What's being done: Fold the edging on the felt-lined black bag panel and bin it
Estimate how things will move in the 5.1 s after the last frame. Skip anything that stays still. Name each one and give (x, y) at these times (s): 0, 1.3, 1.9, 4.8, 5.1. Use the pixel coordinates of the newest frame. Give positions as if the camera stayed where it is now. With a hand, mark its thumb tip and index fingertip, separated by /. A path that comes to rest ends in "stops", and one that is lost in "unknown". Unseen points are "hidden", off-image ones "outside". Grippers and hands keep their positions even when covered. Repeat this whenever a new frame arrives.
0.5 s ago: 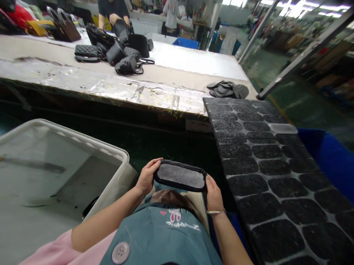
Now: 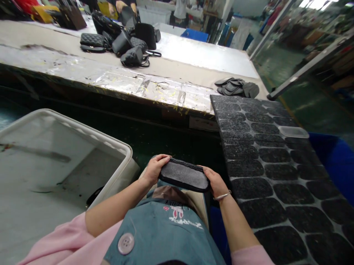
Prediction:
left hand: (171, 158)/(172, 159) (176, 181)/(178, 159) (182, 177)/(182, 158) unknown
right hand: (203, 169)/(197, 168) (199, 191)/(206, 167) (185, 189)/(206, 163) (200, 163)/(198, 165) (194, 166)/(195, 167)

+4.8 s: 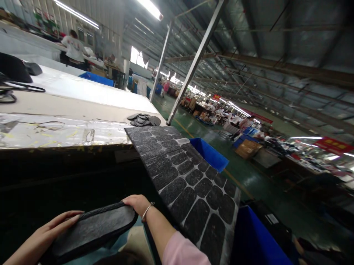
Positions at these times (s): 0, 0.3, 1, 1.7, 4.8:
right hand: (121, 198)/(121, 202) (113, 207)/(116, 206) (120, 239)/(128, 195) (137, 203)/(131, 199) (110, 132)/(110, 135)

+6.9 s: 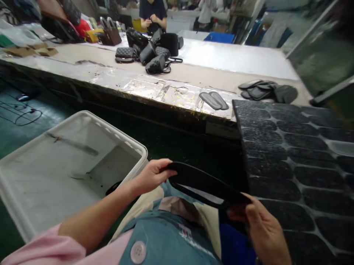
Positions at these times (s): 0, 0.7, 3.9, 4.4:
black oval panel with grey back: (207, 184) (196, 212) (199, 185) (196, 184)
left hand: (175, 172)/(174, 175) (165, 200)/(162, 196) (172, 172)/(171, 173) (173, 173)/(169, 172)
right hand: (244, 205)/(235, 194) (229, 226)/(228, 220) (222, 193)/(228, 199) (225, 191)/(228, 199)

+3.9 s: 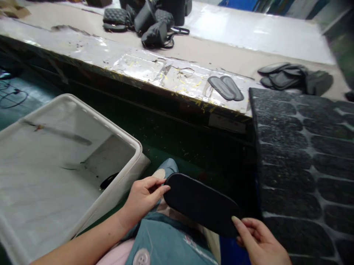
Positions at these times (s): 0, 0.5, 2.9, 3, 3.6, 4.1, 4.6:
left hand: (168, 186)/(167, 185) (170, 187)/(165, 181) (171, 188)/(167, 185) (171, 188)/(166, 185) (169, 188)/(162, 180) stops
right hand: (233, 218)/(238, 222) (237, 215)/(239, 223) (234, 217)/(236, 213) (234, 216)/(235, 211) (237, 215)/(232, 210) (243, 224)/(235, 210) (242, 226)/(236, 216)

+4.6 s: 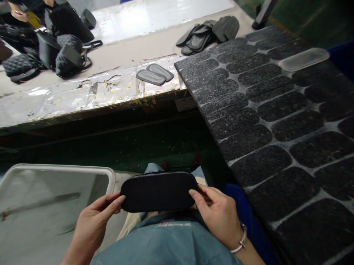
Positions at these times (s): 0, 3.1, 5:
black oval panel with grey back: (159, 192) (157, 194) (144, 198)
left hand: (125, 198)/(122, 194) (119, 197)/(123, 196) (164, 245)/(158, 198)

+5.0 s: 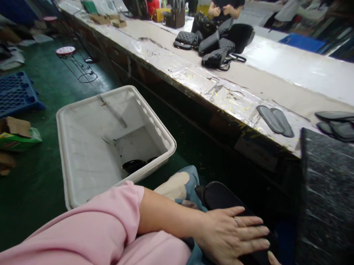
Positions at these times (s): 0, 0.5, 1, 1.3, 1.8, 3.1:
black oval panel with grey back: (235, 213) (239, 224) (236, 219) (237, 218) (242, 222) (245, 223)
left hand: outside/(265, 237) (245, 253)/(253, 212) (230, 243)/(253, 216) (229, 232)/(255, 216) (225, 228)/(249, 214) (219, 225)/(248, 215)

